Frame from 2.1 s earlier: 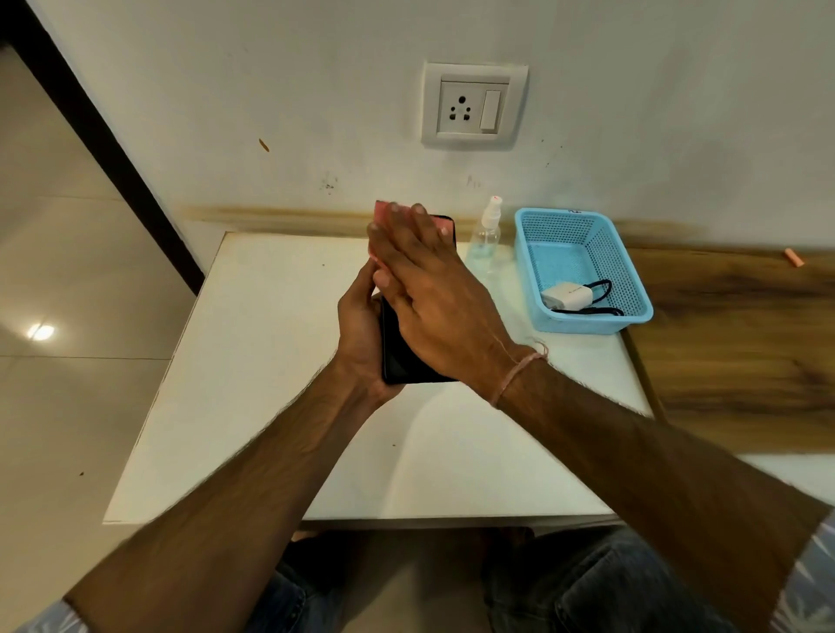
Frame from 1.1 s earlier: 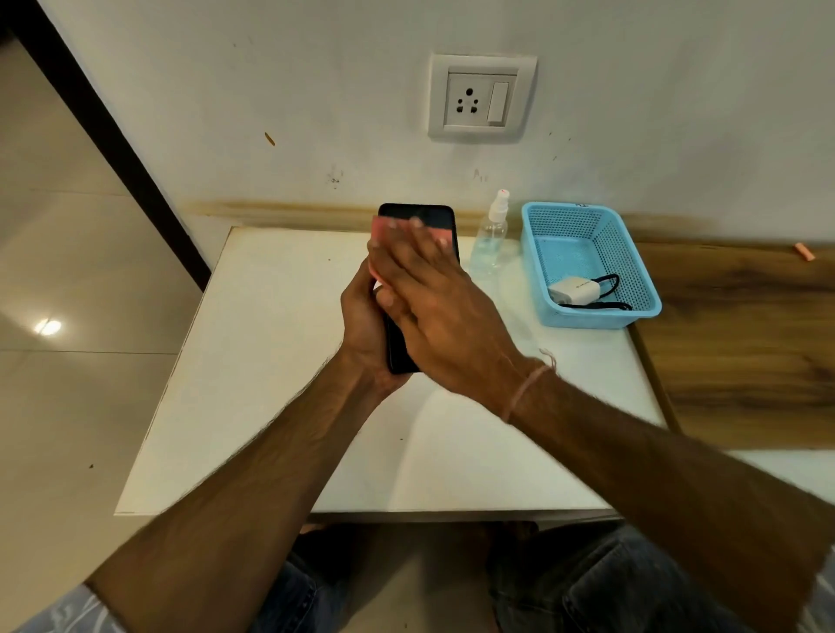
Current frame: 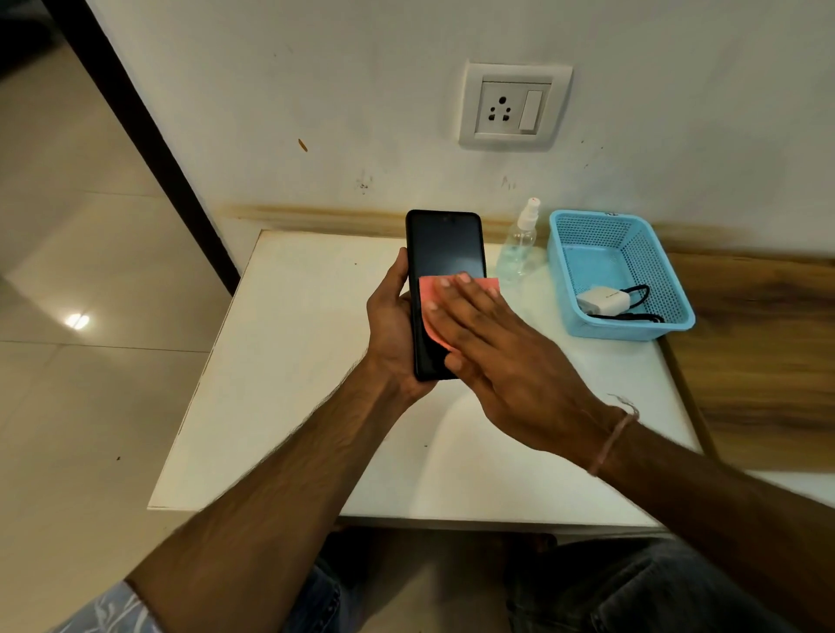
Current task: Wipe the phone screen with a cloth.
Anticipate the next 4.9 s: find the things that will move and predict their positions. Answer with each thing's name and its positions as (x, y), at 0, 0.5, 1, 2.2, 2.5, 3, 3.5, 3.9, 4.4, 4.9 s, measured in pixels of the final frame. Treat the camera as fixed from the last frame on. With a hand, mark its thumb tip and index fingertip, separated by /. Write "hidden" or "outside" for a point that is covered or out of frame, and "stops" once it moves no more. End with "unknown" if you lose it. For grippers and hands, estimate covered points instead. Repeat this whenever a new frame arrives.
pink cleaning cloth: (455, 307) (464, 220) (449, 351) (447, 324) (489, 335) (486, 336) (489, 335) (463, 357) (465, 359) (449, 348)
right hand: (453, 345)/(438, 292) (439, 254)/(442, 201) (454, 395)/(431, 340) (458, 371)/(422, 319) (537, 351)/(477, 325) (514, 361)/(486, 341) (490, 355)/(473, 340) (462, 389)/(450, 365) (465, 375)/(458, 356) (451, 383)/(437, 357)

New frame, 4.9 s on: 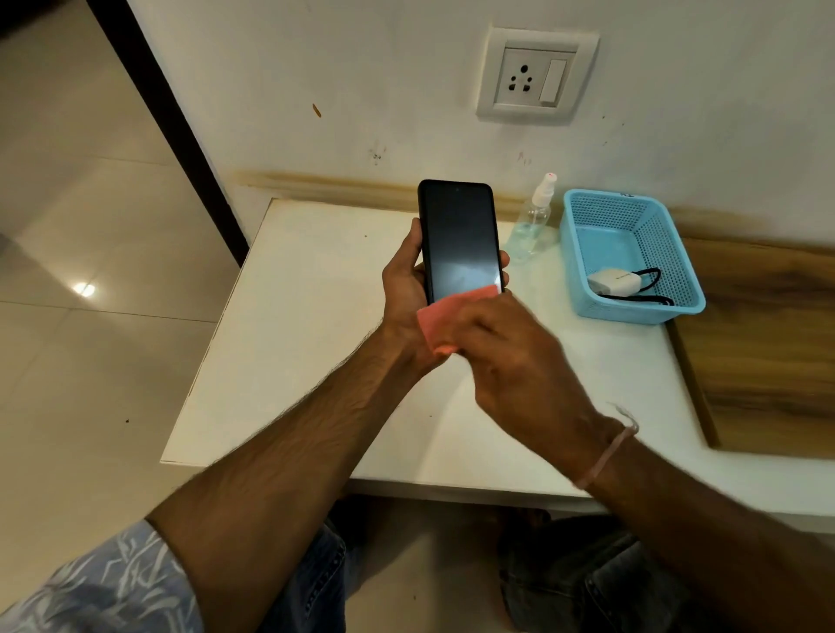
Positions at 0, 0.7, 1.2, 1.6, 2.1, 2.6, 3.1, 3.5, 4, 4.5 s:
pink cleaning cloth: (459, 318) (510, 260) (511, 257) (501, 250) (498, 233) (480, 222) (445, 241) (450, 232) (469, 211) (480, 200)
left hand: (434, 221)/(496, 248) (435, 224)/(494, 245) (437, 225)/(497, 246) (438, 227)/(496, 249) (441, 227)/(496, 254) (439, 227)/(490, 248) (438, 231)/(482, 245) (430, 234)/(477, 242) stops
right hand: (460, 353)/(448, 327) (510, 285)/(499, 272) (516, 279)/(501, 266) (508, 274)/(489, 262) (506, 255)/(487, 242) (487, 241)/(470, 234) (460, 254)/(443, 247) (446, 263)/(435, 248) (469, 229)/(457, 225) (471, 224)/(461, 221)

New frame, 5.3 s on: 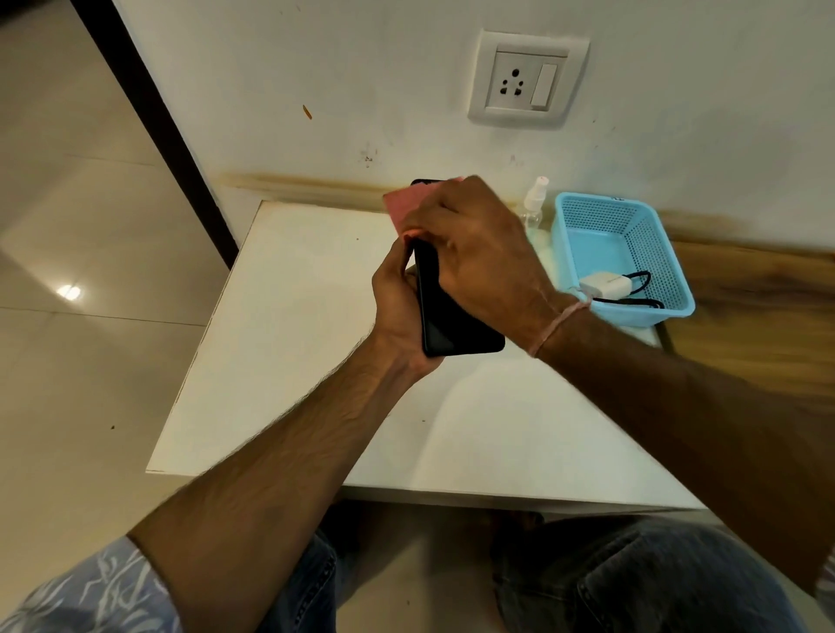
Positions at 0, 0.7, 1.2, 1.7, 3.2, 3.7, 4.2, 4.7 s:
pink cleaning cloth: (423, 207) (456, 168) (448, 168) (442, 168) (436, 199) (416, 225) (409, 232) (417, 224)
left hand: (429, 235)/(471, 243) (428, 232)/(481, 244) (425, 232)/(479, 242) (423, 231)/(482, 242) (420, 229)/(466, 236) (422, 235)/(456, 239) (424, 248)/(457, 239) (413, 237)/(451, 240)
right hand: (430, 223)/(418, 216) (456, 179)/(450, 172) (445, 183)/(439, 179) (439, 175)/(439, 166) (447, 222)/(439, 211) (433, 254)/(416, 248) (429, 256)/(407, 253) (426, 258)/(409, 249)

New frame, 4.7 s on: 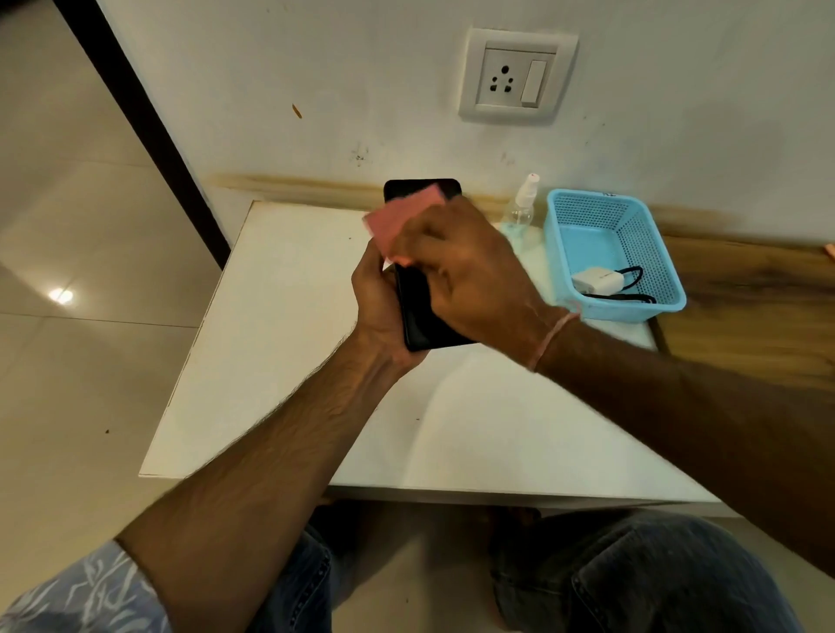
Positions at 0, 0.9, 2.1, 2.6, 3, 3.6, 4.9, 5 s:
pink cleaning cloth: (407, 222) (450, 174) (434, 170) (440, 170) (414, 193) (430, 199) (450, 188) (438, 200)
left hand: (404, 235)/(442, 237) (408, 226)/(459, 235) stops
right hand: (417, 256)/(400, 248) (448, 201)/(442, 189) (433, 194)/(424, 186) (443, 192)/(438, 179) (428, 226)/(414, 211) (446, 232)/(427, 219) (456, 217)/(446, 205) (447, 232)/(434, 222)

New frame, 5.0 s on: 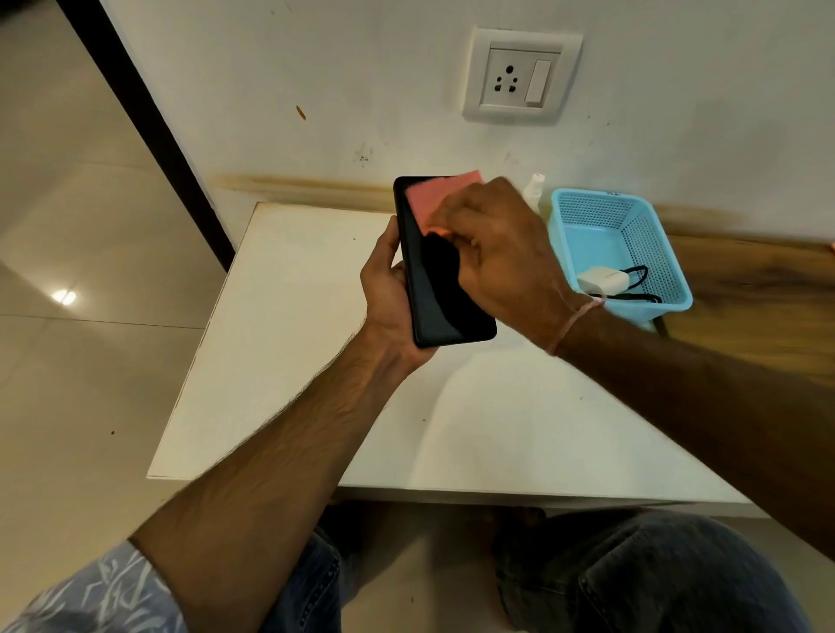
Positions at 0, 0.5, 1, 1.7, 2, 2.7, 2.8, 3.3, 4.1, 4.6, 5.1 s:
pink cleaning cloth: (445, 201) (465, 185) (467, 206) (434, 302) (470, 261) (448, 314) (481, 280) (483, 281) (444, 289) (435, 262) (429, 248)
left hand: (416, 224)/(461, 237) (416, 220)/(466, 235) (410, 219)/(463, 231) (401, 217)/(466, 236) (406, 220)/(472, 239) (404, 220)/(469, 236) (403, 219)/(468, 231) (408, 220)/(470, 236) (415, 225)/(480, 246) (408, 224)/(466, 238) (406, 225)/(463, 238)
right hand: (454, 233)/(441, 222) (474, 220)/(460, 210) (489, 231)/(470, 220) (448, 337)/(432, 319) (480, 285)/(465, 272) (469, 336)/(455, 323) (497, 302)/(479, 298) (498, 293)/(478, 291) (454, 325)/(443, 303) (446, 290)/(433, 282) (445, 269)/(431, 259)

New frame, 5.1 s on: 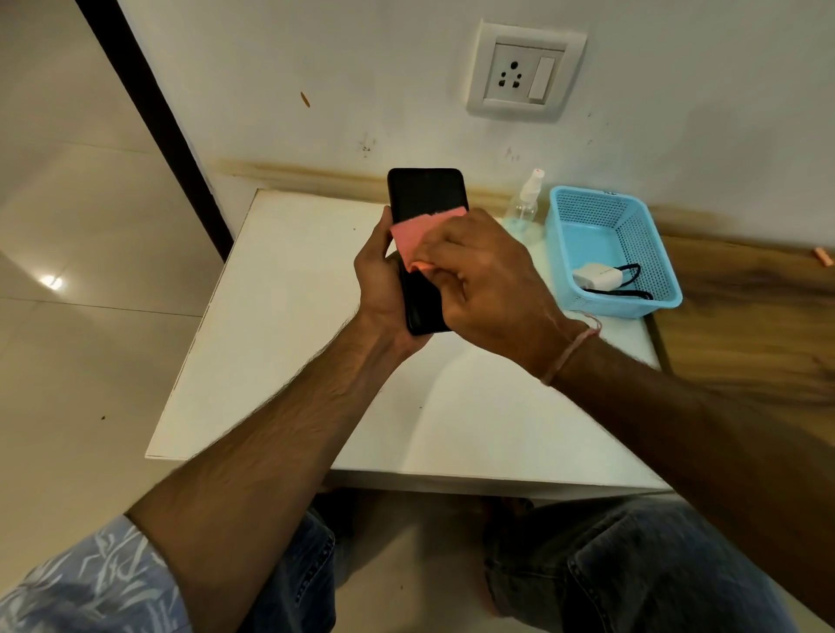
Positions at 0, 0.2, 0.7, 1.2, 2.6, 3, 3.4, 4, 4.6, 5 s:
pink cleaning cloth: (431, 238) (463, 189) (469, 176) (474, 177) (441, 191) (421, 193) (426, 186) (426, 176) (466, 167) (469, 160)
right hand: (446, 258)/(432, 249) (452, 214)/(442, 201) (459, 204)/(454, 186) (462, 201)/(458, 187) (448, 208)/(440, 201) (428, 223)/(412, 208) (421, 229)/(403, 207) (427, 215)/(416, 168) (448, 197)/(447, 152) (455, 189)/(456, 145)

